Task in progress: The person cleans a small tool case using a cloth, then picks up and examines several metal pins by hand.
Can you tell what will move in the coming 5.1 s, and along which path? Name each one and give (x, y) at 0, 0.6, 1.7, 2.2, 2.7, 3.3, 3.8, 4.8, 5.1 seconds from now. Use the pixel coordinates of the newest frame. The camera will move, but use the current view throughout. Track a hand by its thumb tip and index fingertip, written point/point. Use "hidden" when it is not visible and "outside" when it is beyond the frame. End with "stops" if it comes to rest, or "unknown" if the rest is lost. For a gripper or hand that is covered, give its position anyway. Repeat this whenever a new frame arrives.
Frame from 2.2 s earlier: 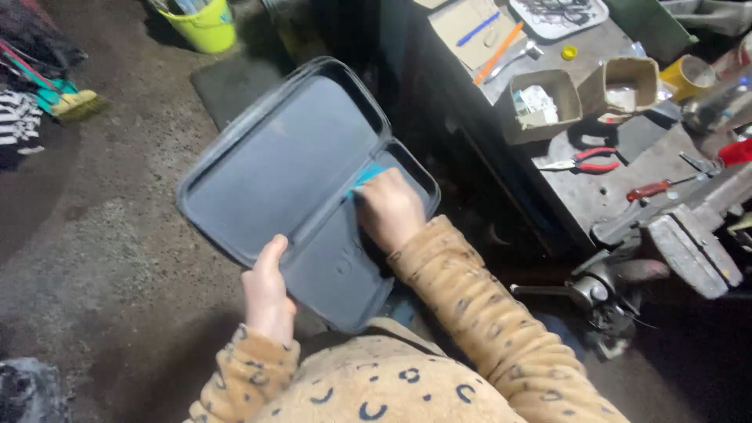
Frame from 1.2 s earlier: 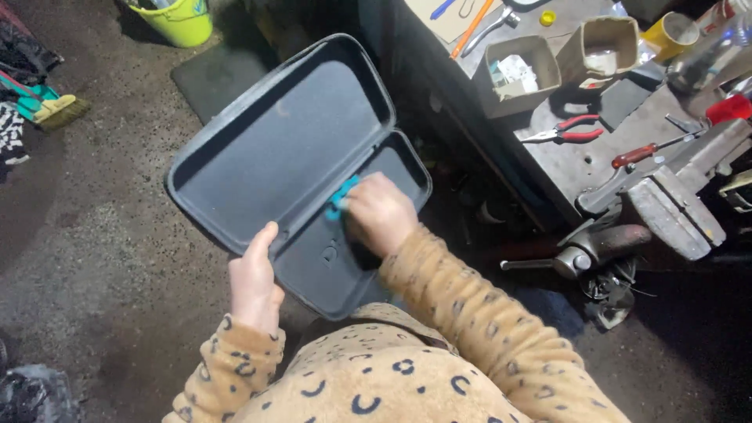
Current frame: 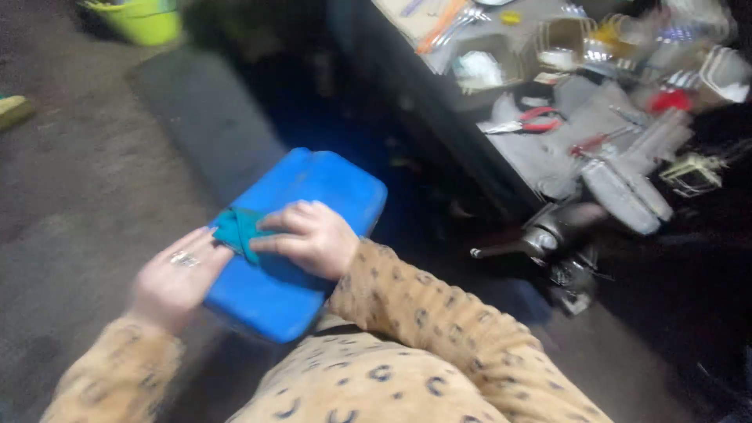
blue and black tool case: (296, 241) (227, 173) (294, 179) (306, 169) (278, 197) (274, 207) (191, 212) outside outside
teal cleaning cloth: (239, 231) (377, 183) (204, 169) (186, 171) (255, 126) (230, 116) (15, 181) outside outside
left hand: (217, 259)/(234, 251) (191, 206)/(180, 247) (238, 219)/(238, 232) (257, 210)/(241, 221) (249, 226)/(240, 230) (237, 233)/(242, 243) (120, 247)/(132, 243) outside outside
right hand: (274, 246)/(253, 245) (393, 190)/(385, 167) (234, 204)/(208, 192) (203, 210)/(176, 189) (274, 134)/(258, 119) (229, 158)/(197, 144) (57, 224)/outside outside outside

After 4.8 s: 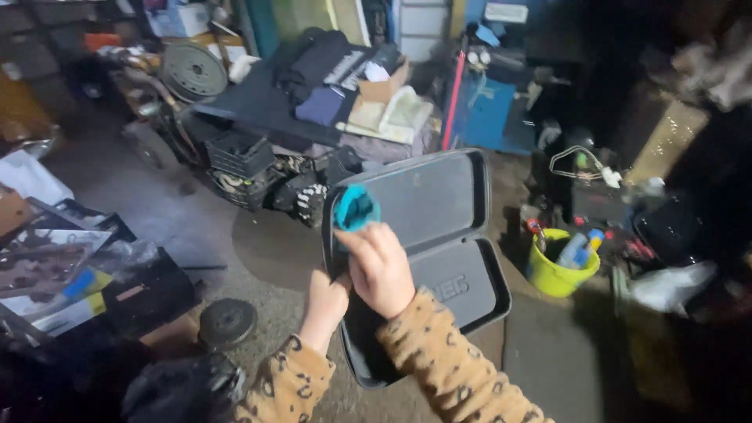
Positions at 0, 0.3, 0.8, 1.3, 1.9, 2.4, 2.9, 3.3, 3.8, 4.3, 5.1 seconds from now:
blue and black tool case: (421, 253) (393, 226) (382, 202) (325, 194) (279, 193) (216, 176) (148, 164) (86, 163) (167, 150) (228, 146) (447, 203)
teal cleaning cloth: (355, 208) (373, 144) (309, 138) (280, 137) (256, 110) (230, 77) (180, 105) (190, 161) (175, 160) (216, 155) (336, 186)
left hand: (350, 256)/(360, 252) (346, 215)/(326, 231) (316, 189)/(319, 198) (281, 165)/(281, 175) (230, 142)/(236, 149) (157, 141)/(158, 150) (90, 138)/(82, 147) (47, 137)/(60, 155) (92, 105)/(101, 121) (156, 127)/(157, 135) (252, 156)/(266, 171)
right hand: (359, 252)/(335, 233) (381, 173)/(359, 158) (318, 157)/(296, 144) (294, 130)/(284, 134) (267, 103)/(249, 94) (227, 81)/(228, 78) (189, 99)/(180, 95) (177, 140)/(173, 142) (162, 128)/(171, 131) (205, 123)/(216, 124) (328, 151)/(334, 150)

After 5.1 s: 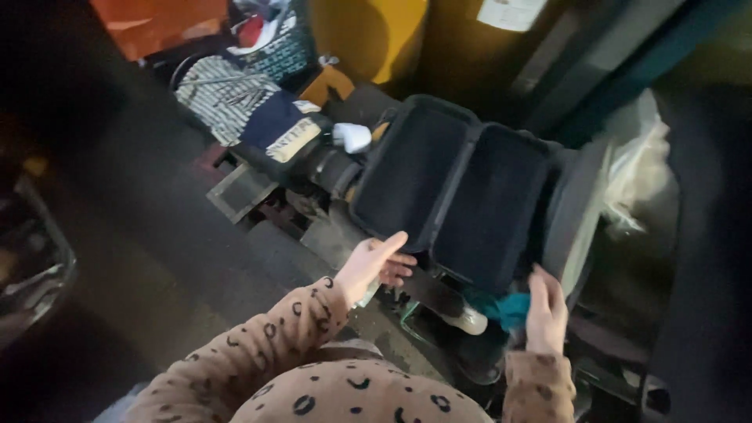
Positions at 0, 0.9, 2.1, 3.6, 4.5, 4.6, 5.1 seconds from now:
teal cleaning cloth: (503, 309) outside (533, 364) stops
left hand: (407, 235)/(414, 257) outside (428, 345)/(422, 345) (427, 314)/(450, 320) (396, 300)/(426, 314) (392, 290)/(421, 308) (401, 258)/(428, 287)
right hand: (537, 279)/(537, 266) outside (481, 300)/(467, 286) (482, 326)/(481, 322) (469, 316)/(475, 315) (465, 309)/(473, 310) (464, 306)/(468, 307)

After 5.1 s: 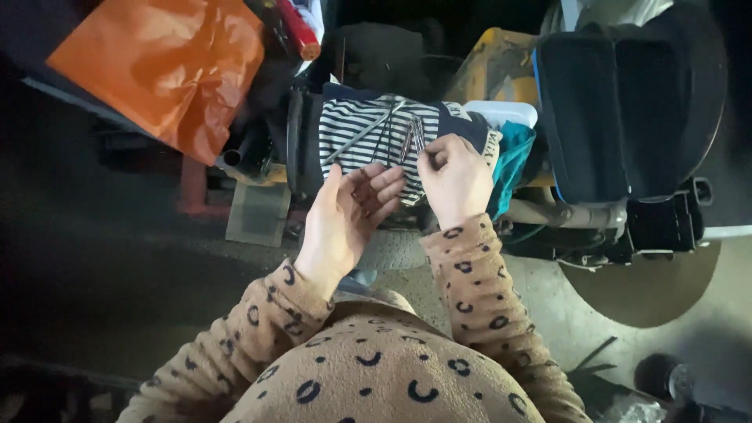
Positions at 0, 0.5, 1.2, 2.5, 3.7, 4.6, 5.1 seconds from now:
bunch of metal pins: (415, 136) (379, 182) (371, 182) (370, 176) (355, 176) stops
left hand: (336, 164)/(381, 165) (335, 158)/(389, 154) (327, 154)/(386, 155) (315, 151)/(378, 151) (297, 151)/(364, 147) stops
right hand: (426, 153)/(431, 152) (398, 181)/(402, 179) (427, 170)/(426, 166) (386, 178)/(387, 181) (434, 143)/(439, 144) (438, 153)/(439, 150) (423, 156)/(430, 156)

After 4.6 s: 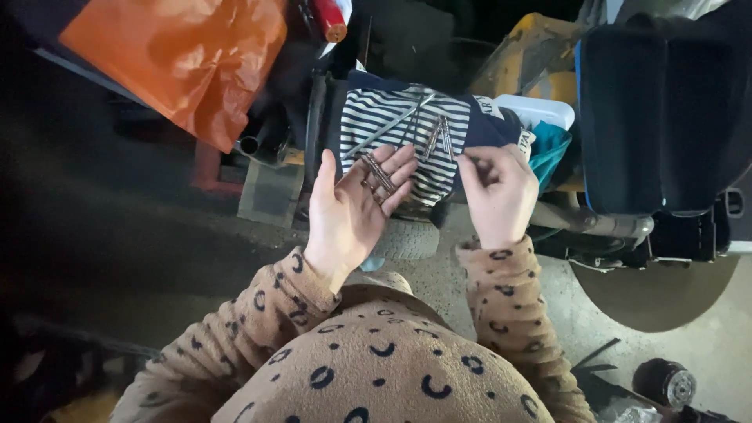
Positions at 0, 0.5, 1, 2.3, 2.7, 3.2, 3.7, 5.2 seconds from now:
bunch of metal pins: (377, 173) (377, 174) (389, 176) (383, 167) (390, 169) (386, 166) (386, 164) (393, 172)
left hand: (323, 147)/(393, 145) (323, 149)/(394, 146) (337, 147)/(402, 148) (327, 142)/(397, 139) (336, 141)/(401, 140) (330, 142)/(398, 138) (331, 140)/(400, 138) (339, 146)/(405, 145)
right hand: (468, 155)/(470, 153) (450, 155)/(458, 156) (446, 164)/(450, 165) (465, 154)/(469, 154) (413, 175)/(420, 173) (452, 153)/(457, 150) (447, 150)/(452, 150) (465, 148)/(466, 150)

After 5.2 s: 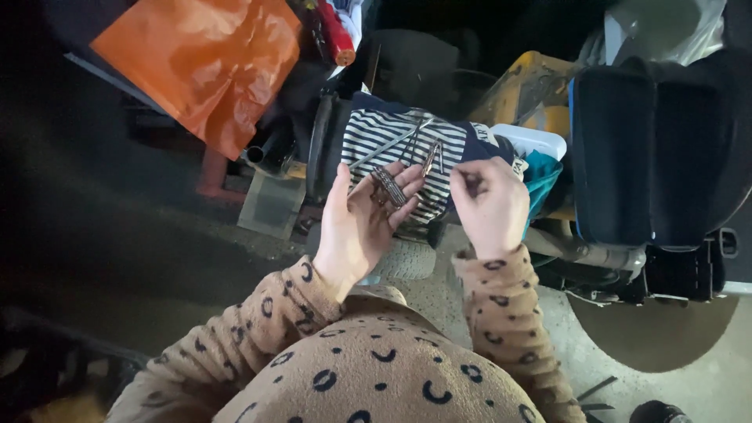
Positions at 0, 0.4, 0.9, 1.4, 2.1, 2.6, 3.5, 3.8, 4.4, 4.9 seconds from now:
left hand: (339, 159)/(402, 162) (337, 160)/(401, 163) (349, 158)/(409, 164) (353, 160)/(414, 167) (338, 159)/(400, 162) (337, 155)/(397, 157) (325, 155)/(389, 155) (322, 155)/(386, 156) (328, 153)/(391, 155) (332, 151)/(392, 155)
right hand: (459, 169)/(459, 171) (438, 168)/(447, 170) (429, 191)/(434, 190) (421, 192)/(424, 196) (433, 168)/(441, 170) (450, 171)/(452, 173) (429, 172)/(435, 174) (435, 175)/(437, 175) (430, 174)/(436, 174) (429, 172)/(437, 174)

